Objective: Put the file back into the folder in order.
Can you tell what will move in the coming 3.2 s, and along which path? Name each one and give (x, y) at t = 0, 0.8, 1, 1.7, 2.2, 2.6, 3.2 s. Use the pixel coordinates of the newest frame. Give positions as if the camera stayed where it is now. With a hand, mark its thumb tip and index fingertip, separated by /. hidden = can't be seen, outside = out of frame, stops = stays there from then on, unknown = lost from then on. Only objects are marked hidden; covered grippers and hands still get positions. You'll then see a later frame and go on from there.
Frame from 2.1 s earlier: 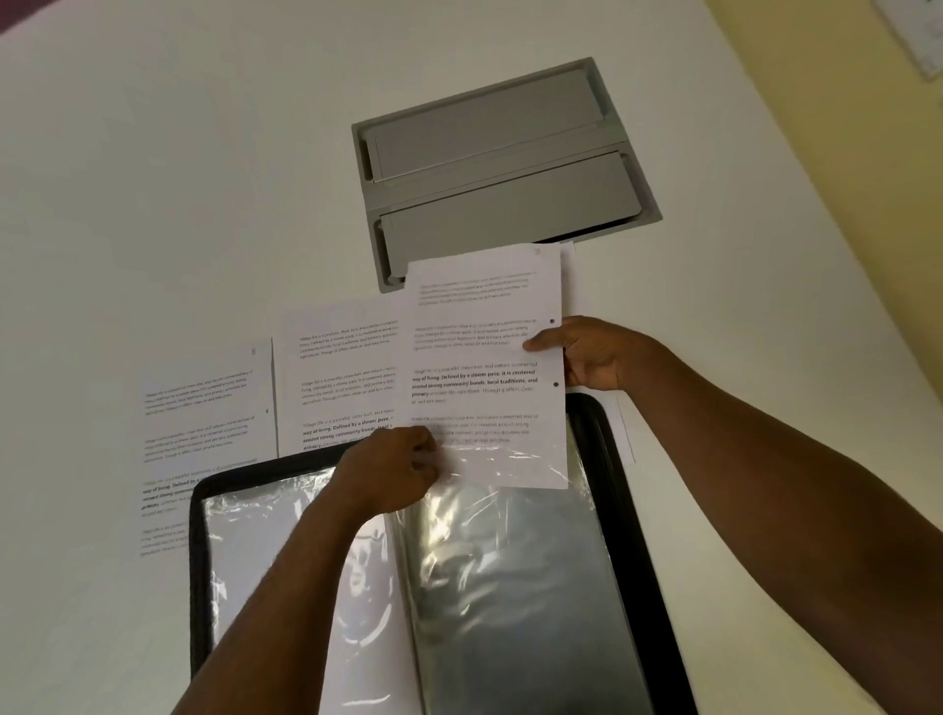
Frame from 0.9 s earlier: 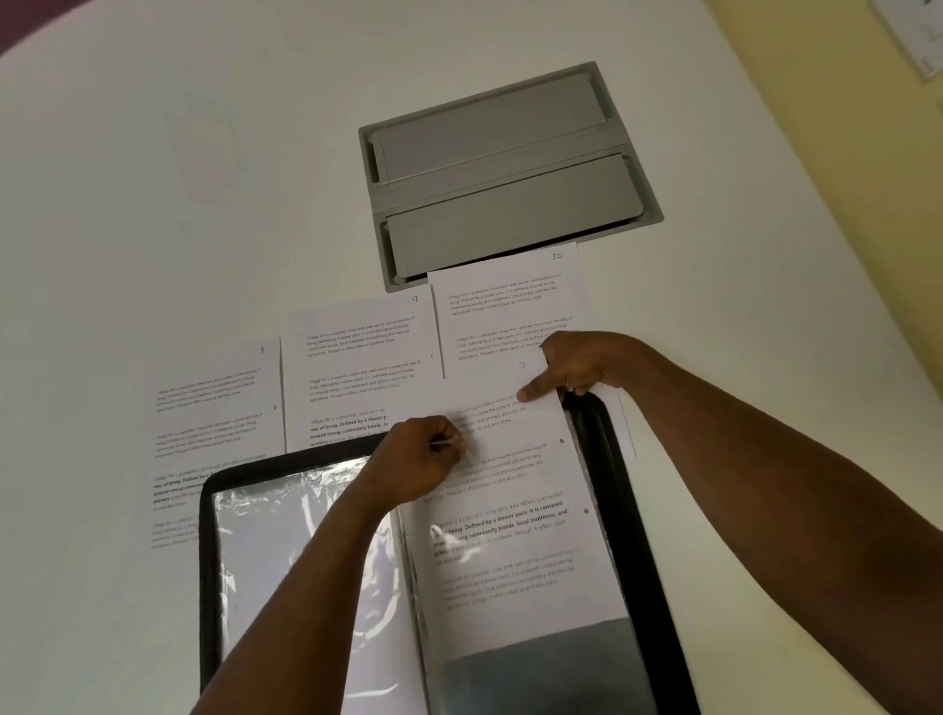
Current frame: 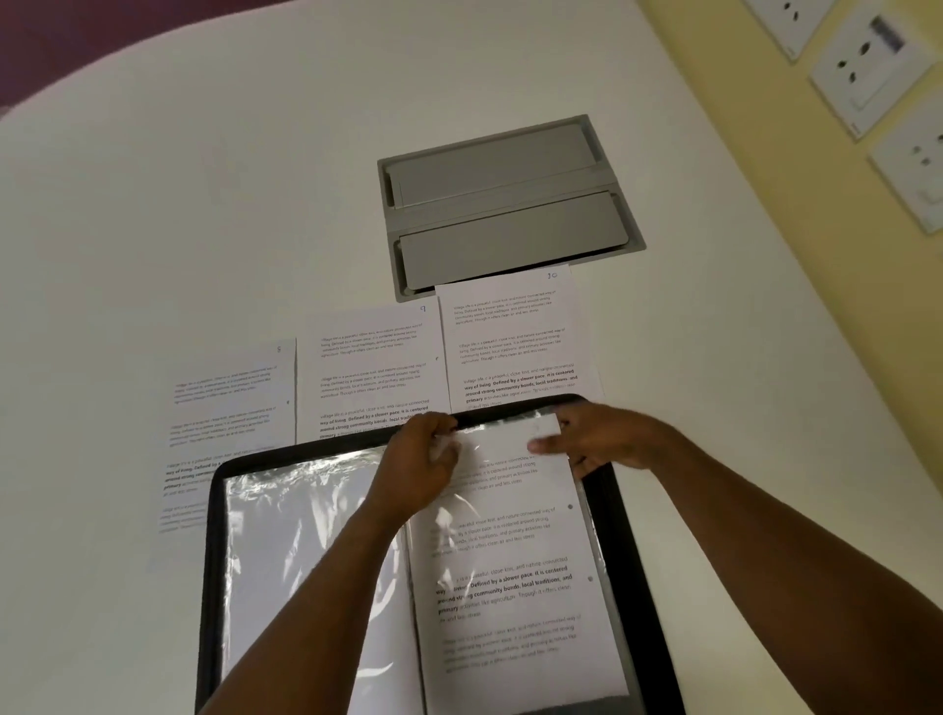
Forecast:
printed sheet numbered 7: (510, 560) (389, 593) (345, 614) (359, 573) stops
printed sheet numbered 8: (225, 435) (225, 435) (225, 435) (225, 435) (225, 435) (235, 429) (155, 376)
clear plastic sleeve: (516, 568) (395, 604) (351, 624) (367, 575) stops
left hand: (456, 444)/(452, 424) (360, 596)/(377, 543) (262, 626)/(284, 582) (241, 630)/(240, 595) (170, 464)/(135, 455) (208, 447)/(152, 456) (70, 397)/(81, 401)
right hand: (530, 449)/(532, 443) (354, 522)/(348, 557) (271, 586)/(273, 582) (312, 624)/(339, 563) (254, 433)/(274, 407) (268, 400)/(299, 381) (177, 337)/(187, 341)

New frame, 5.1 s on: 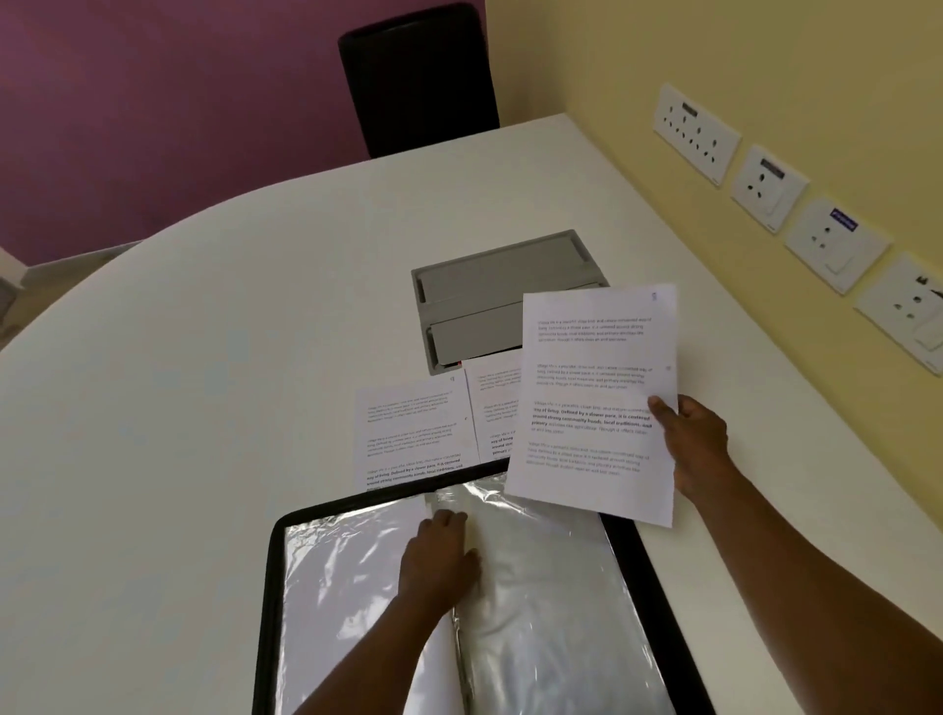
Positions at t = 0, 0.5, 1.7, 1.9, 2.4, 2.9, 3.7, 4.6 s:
printed sheet numbered 8: (594, 401) (587, 363) (508, 330) (495, 331) (502, 340) (496, 349) (497, 355) (487, 387)
clear plastic sleeve: (548, 604) (550, 584) (547, 568) (547, 570) (544, 573) (545, 572) (550, 570) (545, 575)
left hand: (472, 549)/(465, 521) (487, 519)/(491, 489) (503, 485)/(506, 480) (507, 485)/(509, 478) (506, 490)/(513, 492) (497, 490)/(506, 489) (513, 482)/(516, 482) (487, 489)/(488, 487)
right hand: (649, 399)/(649, 398) (634, 367)/(633, 367) (543, 355)/(545, 348) (530, 355)/(532, 347) (536, 365)/(537, 357) (532, 367)/(532, 363) (533, 379)/(532, 373) (533, 386)/(529, 374)

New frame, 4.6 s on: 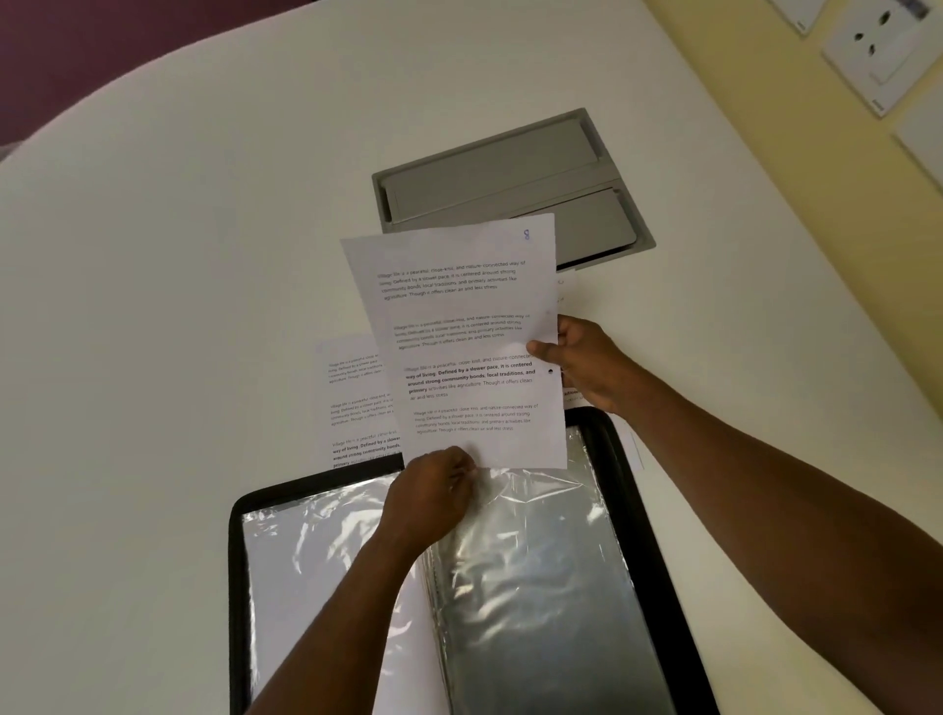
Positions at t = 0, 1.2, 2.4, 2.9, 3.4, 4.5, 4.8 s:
printed sheet numbered 8: (469, 348) (464, 349) (491, 372) (488, 382) (493, 402) (531, 584) (533, 603)
left hand: (471, 473)/(473, 469) (457, 460)/(461, 459) (531, 447)/(535, 445) (508, 449)/(508, 448) (530, 436)/(534, 444) (505, 455)/(507, 454) (500, 454)/(500, 444)
right hand: (526, 347)/(522, 328) (518, 341)/(516, 325) (546, 373)/(528, 358) (537, 376)/(519, 362) (535, 404)/(517, 387) (537, 453)/(532, 459) (523, 399)/(531, 422)

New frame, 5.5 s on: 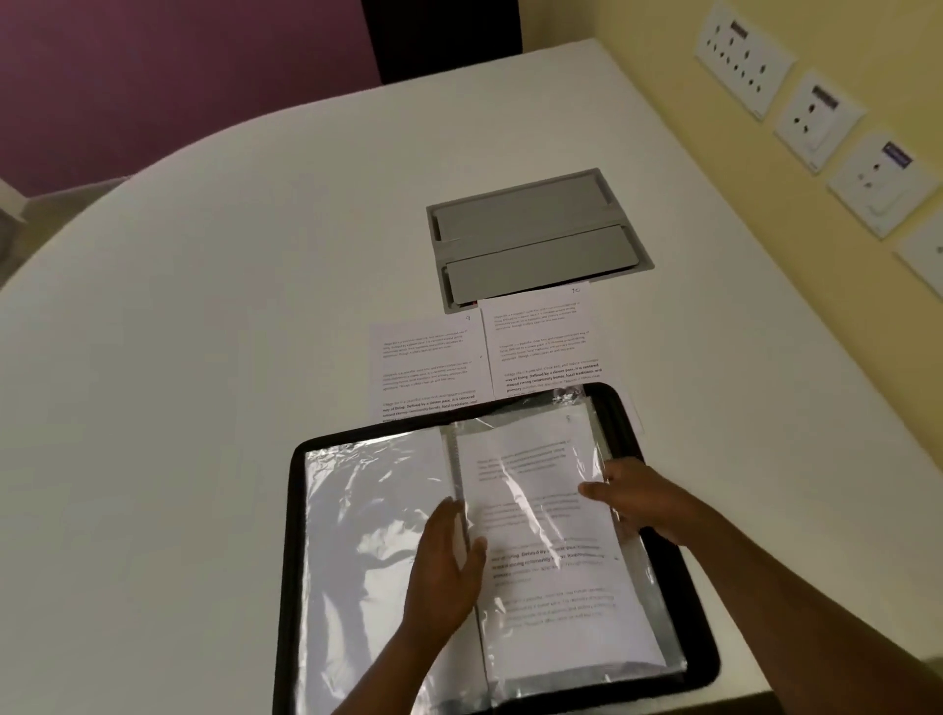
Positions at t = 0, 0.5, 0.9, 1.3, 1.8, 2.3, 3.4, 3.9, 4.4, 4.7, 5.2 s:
printed sheet numbered 8: (548, 538) (399, 591) (388, 539) stops
printed sheet numbered 9: (429, 372) (429, 372) (429, 372) (429, 372) (429, 372) (434, 369) (408, 233) (503, 368) (576, 412) (659, 340) (673, 304)
clear plastic sleeve: (551, 543) (402, 592) (386, 538) stops
left hand: (487, 534)/(466, 497) (369, 550)/(370, 516) (321, 593)/(299, 531) (367, 647)/(351, 567) (388, 480)/(371, 452) (406, 379)/(367, 386) (340, 217)/(339, 221) (418, 362)/(415, 354) (459, 441)/(462, 432) (504, 436)/(505, 411) (511, 439)/(515, 433)
right hand: (577, 488)/(576, 493) (357, 494)/(343, 544) (400, 593)/(404, 536) (460, 592)/(467, 526) (461, 451)/(470, 429) (473, 350)/(492, 335) (477, 216)/(477, 206) (563, 328)/(561, 326) (632, 376)/(632, 375) (739, 320)/(734, 322) (735, 286)/(731, 288)

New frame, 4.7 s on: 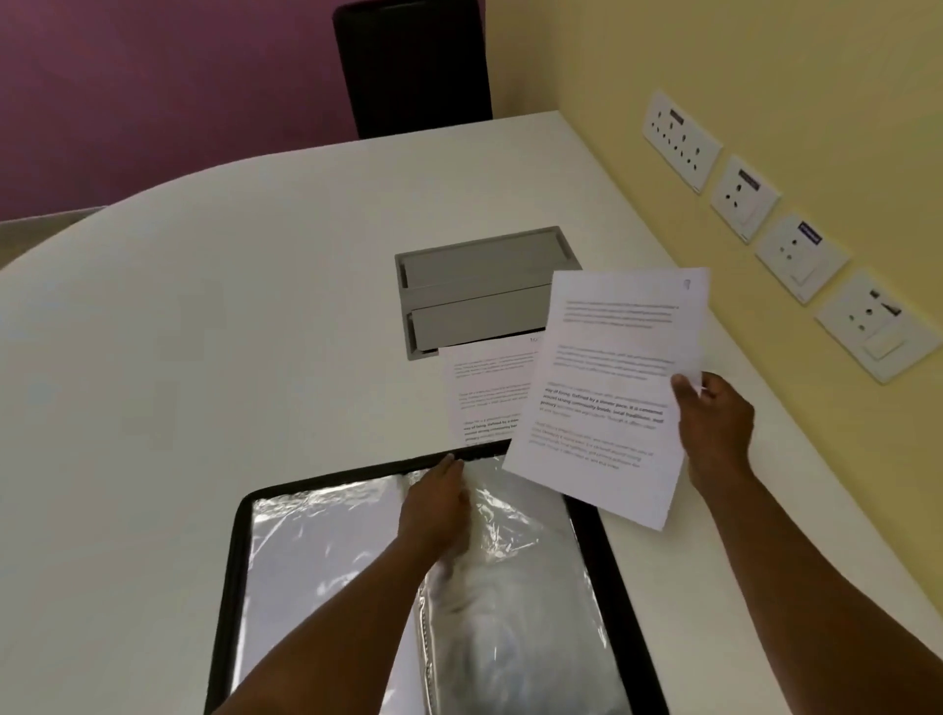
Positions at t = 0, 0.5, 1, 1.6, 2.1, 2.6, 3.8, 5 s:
printed sheet numbered 9: (607, 395) (621, 359) (608, 358) (568, 322) (551, 332) (560, 331) (463, 334) (458, 375)
left hand: (459, 488)/(462, 461) (467, 490)/(471, 484) (487, 471)/(490, 465) (482, 457)/(482, 454) (455, 492)/(458, 460) (505, 447)/(494, 456) (489, 453)/(490, 451) (503, 459)/(504, 462)
right hand: (678, 378)/(674, 380) (676, 345)/(672, 346) (662, 348)/(658, 348) (615, 332)/(612, 335) (596, 343)/(593, 345) (606, 342)/(603, 343) (508, 338)/(507, 336) (495, 358)/(495, 350)

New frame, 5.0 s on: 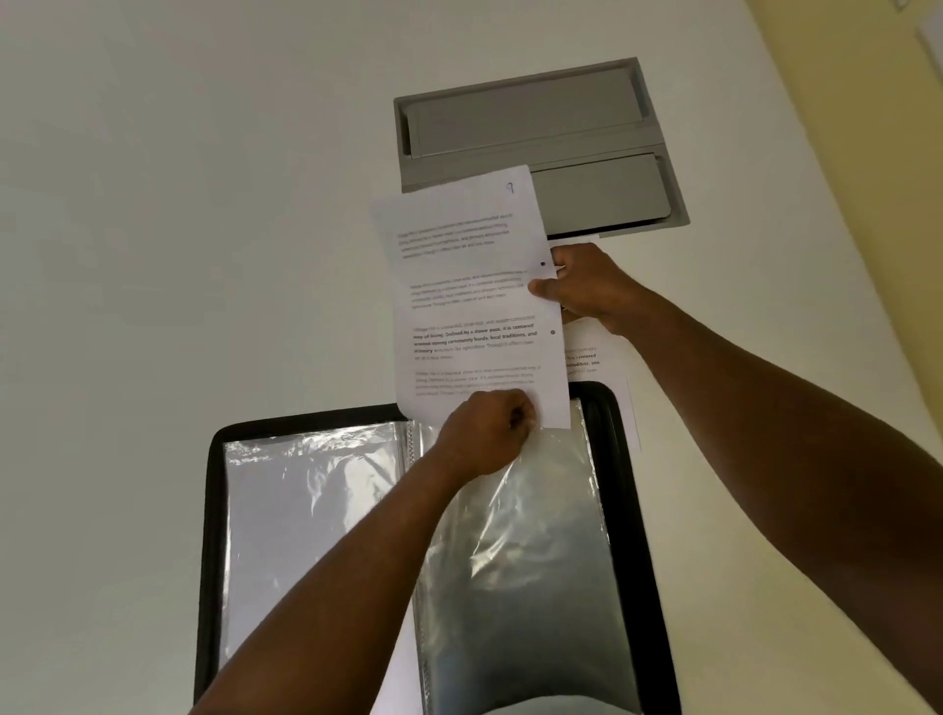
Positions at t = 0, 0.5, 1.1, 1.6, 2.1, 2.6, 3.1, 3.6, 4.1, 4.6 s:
printed sheet numbered 9: (474, 302) (493, 294) (493, 303) (496, 304) (490, 323) (487, 365) (499, 407) (505, 448) (510, 530) (514, 570)
left hand: (525, 421)/(527, 422) (529, 410)/(529, 407) (559, 411)/(562, 416) (562, 406)/(566, 404) (563, 394)/(563, 395) (567, 396)/(567, 403) (572, 404)/(560, 399) (517, 420)/(525, 416) (503, 420)/(509, 415) (508, 414)/(512, 409)
right hand: (528, 284)/(528, 268) (547, 278)/(547, 267) (550, 291)/(548, 281) (555, 295)/(554, 284) (544, 309)/(538, 302) (533, 347)/(523, 336) (548, 369)/(541, 357) (542, 380)/(543, 373) (537, 397)/(544, 396) (531, 390)/(529, 397)

